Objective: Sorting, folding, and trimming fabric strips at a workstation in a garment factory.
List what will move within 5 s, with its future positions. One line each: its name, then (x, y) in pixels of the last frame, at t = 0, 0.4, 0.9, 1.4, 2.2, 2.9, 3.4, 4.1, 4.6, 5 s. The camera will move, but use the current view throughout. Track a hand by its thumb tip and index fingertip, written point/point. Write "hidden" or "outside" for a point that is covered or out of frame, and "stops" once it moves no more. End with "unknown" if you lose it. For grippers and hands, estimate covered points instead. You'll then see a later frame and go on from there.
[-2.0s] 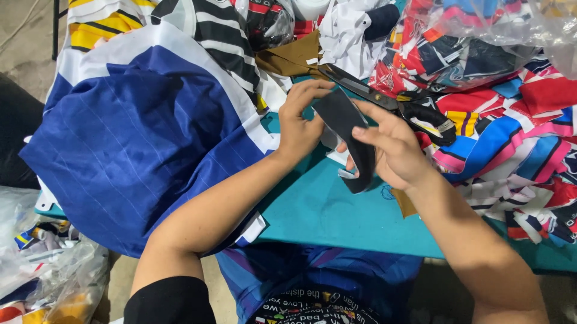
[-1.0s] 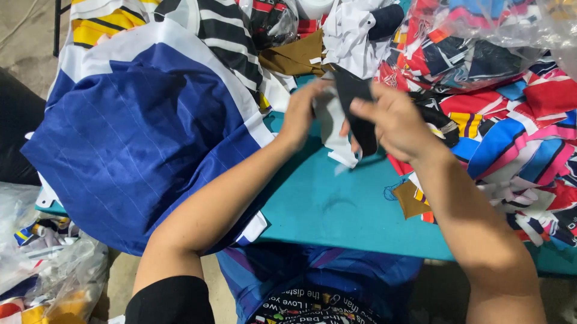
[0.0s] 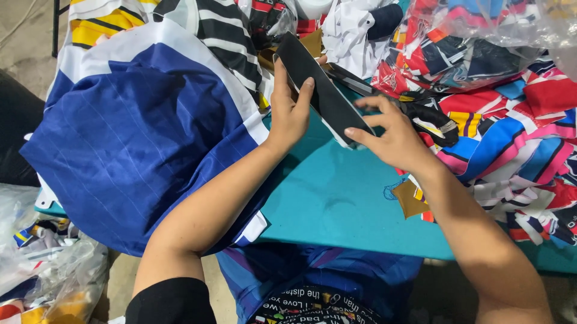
black fabric strip with white edges: (323, 95) (322, 115) (325, 111) (332, 107) (341, 129) (357, 123) (341, 130) (343, 124) (376, 151) (381, 164)
left hand: (311, 78)/(297, 49) (301, 87)/(281, 61) (295, 77)/(280, 65) (309, 76)/(300, 76) (355, 132)/(359, 124) (358, 119)/(358, 120) (363, 125)/(358, 122) (355, 127)/(353, 110) (329, 160)/(331, 162) (311, 165)/(302, 172)
right hand: (349, 130)/(358, 133) (360, 136)/(363, 133) (357, 135)/(360, 139) (368, 127)/(370, 122) (362, 134)/(360, 129) (371, 117)/(370, 113) (360, 126)/(355, 122) (374, 116)/(370, 114) (455, 131)/(452, 128) (466, 155)/(463, 152)

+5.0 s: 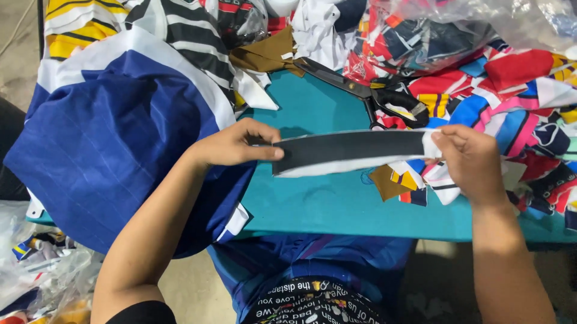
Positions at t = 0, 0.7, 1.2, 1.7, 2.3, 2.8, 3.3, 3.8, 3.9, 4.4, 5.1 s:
black fabric strip with white edges: (353, 149) (349, 137) (342, 141) (346, 131) (328, 130) (331, 136) (339, 128) (346, 127) (342, 131) (331, 130) (305, 135)
left hand: (282, 154)/(275, 161) (290, 152)/(293, 138) (286, 142)/(285, 131) (283, 144)/(280, 143) (283, 143)/(276, 143) (272, 145)/(265, 145) (325, 143)/(328, 122) (337, 142)/(340, 122) (326, 143)/(329, 129) (296, 140)/(297, 134) (280, 113)/(280, 114)
right hand: (438, 135)/(435, 132) (418, 113)/(418, 103) (408, 117)/(404, 115) (415, 108)/(414, 104) (377, 96)/(373, 98) (400, 114)/(402, 104) (394, 106)/(390, 106) (400, 108)/(394, 107) (407, 108)/(400, 105) (384, 98)/(378, 99) (316, 118)/(324, 110)

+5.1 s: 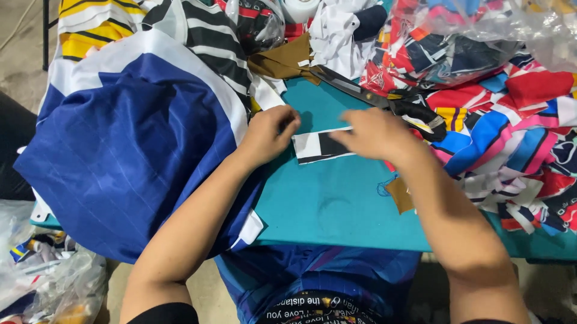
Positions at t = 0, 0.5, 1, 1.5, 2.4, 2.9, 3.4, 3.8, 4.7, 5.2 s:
black fabric strip with white edges: (325, 145) (334, 143) (336, 144) (337, 146) (337, 153) (335, 156) (338, 130) (339, 129) (340, 131) (345, 127)
left hand: (300, 122)/(300, 122) (318, 157)/(317, 139) (319, 156)/(317, 142) (317, 153)/(318, 147) (335, 116)/(333, 123) (333, 128)/(328, 123) (334, 132)/(336, 127) (333, 129)/(338, 126) (334, 135)/(335, 128) (338, 127)/(330, 117)
right hand: (337, 129)/(343, 120) (354, 131)/(355, 126) (356, 128)/(360, 121) (361, 128)/(363, 126) (339, 140)/(344, 143) (342, 140)/(345, 137) (349, 122)/(349, 120) (347, 128)/(346, 123) stops

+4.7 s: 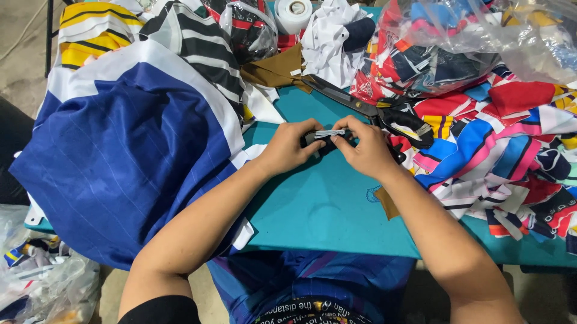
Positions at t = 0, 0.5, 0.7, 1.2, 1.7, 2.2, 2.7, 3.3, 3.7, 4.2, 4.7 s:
left hand: (322, 141)/(323, 135) (326, 133)/(317, 124) (327, 136)/(320, 132) (329, 139)/(323, 136) (326, 139)/(324, 136) (326, 136)/(324, 132) (329, 145)/(328, 128) (325, 144)/(326, 140) (329, 145)/(333, 145) (322, 137)/(329, 142) (315, 142)/(324, 127)
right hand: (337, 135)/(335, 131) (338, 135)/(335, 128) (337, 136)/(333, 128) (341, 135)/(335, 128) (341, 134)/(337, 128) (344, 135)/(339, 128) (340, 142)/(333, 135) (328, 137)/(327, 132) (334, 129)/(332, 127) (325, 139)/(323, 134) (330, 142)/(329, 122)

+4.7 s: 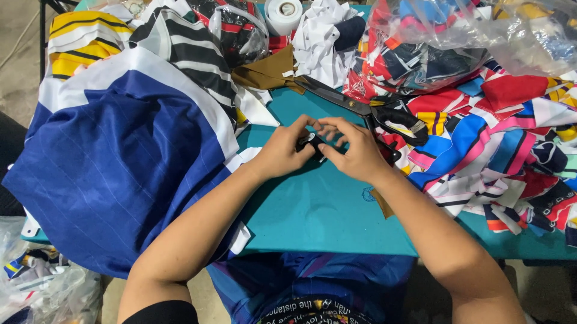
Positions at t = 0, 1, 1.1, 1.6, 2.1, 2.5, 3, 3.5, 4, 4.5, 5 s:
black fabric strip with white edges: (314, 146) (336, 122) (343, 116) (576, 63) hidden hidden hidden hidden hidden hidden hidden
yellow fabric strip with dark stripes: (431, 122) (431, 122) (431, 122) (431, 122) (431, 122) (431, 122) (431, 122) (431, 122) (431, 122) (437, 128) (404, 129)
left hand: (308, 144)/(317, 128) (324, 119)/(333, 113) (332, 116)/(342, 108) (323, 120)/(329, 119) (323, 121)/(329, 120) (323, 120)/(329, 119) (325, 120)/(330, 117) (324, 119)/(330, 117) (326, 122)/(331, 120) (427, 128)/(439, 113) (393, 101)/(402, 96)
right hand: (324, 143)/(321, 124) (332, 126)/(336, 116) (340, 122)/(342, 113) (562, 73)/(557, 57) (517, 63)/(534, 21) (423, 197)/(420, 166) (459, 184)/(480, 170) (454, 213)/(454, 190) (455, 206)/(441, 194) (448, 198)/(438, 189) (440, 200)/(427, 190)

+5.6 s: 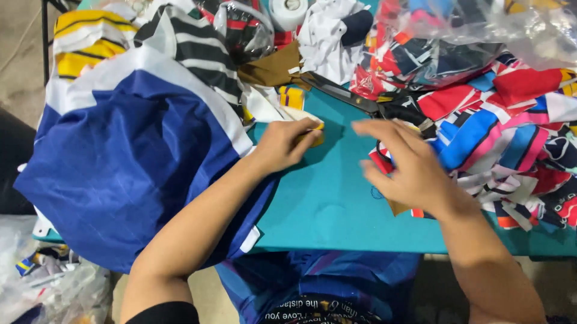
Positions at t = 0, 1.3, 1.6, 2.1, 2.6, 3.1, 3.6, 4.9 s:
yellow fabric strip with dark stripes: (305, 117) (326, 136) (324, 136) (321, 135) (325, 135) (327, 132) (320, 133) (339, 146)
blue jersey with white trim: (132, 162) (133, 159) (128, 163) (158, 158) (165, 104) (144, 105) stops
left hand: (319, 133)/(319, 131) (164, 95)/(156, 92) (230, 143)/(221, 126) (167, 189)/(153, 167) (147, 78)/(140, 51) (272, 78)/(262, 42) (292, 122)/(297, 119) (334, 149)/(336, 148)
right hand: (367, 160)/(358, 131) (341, 140)/(356, 147) (339, 138)/(355, 149) (340, 137)/(357, 148) (342, 136)/(358, 149) (344, 135)/(357, 141) (344, 147)/(338, 121) (365, 126)/(362, 120)

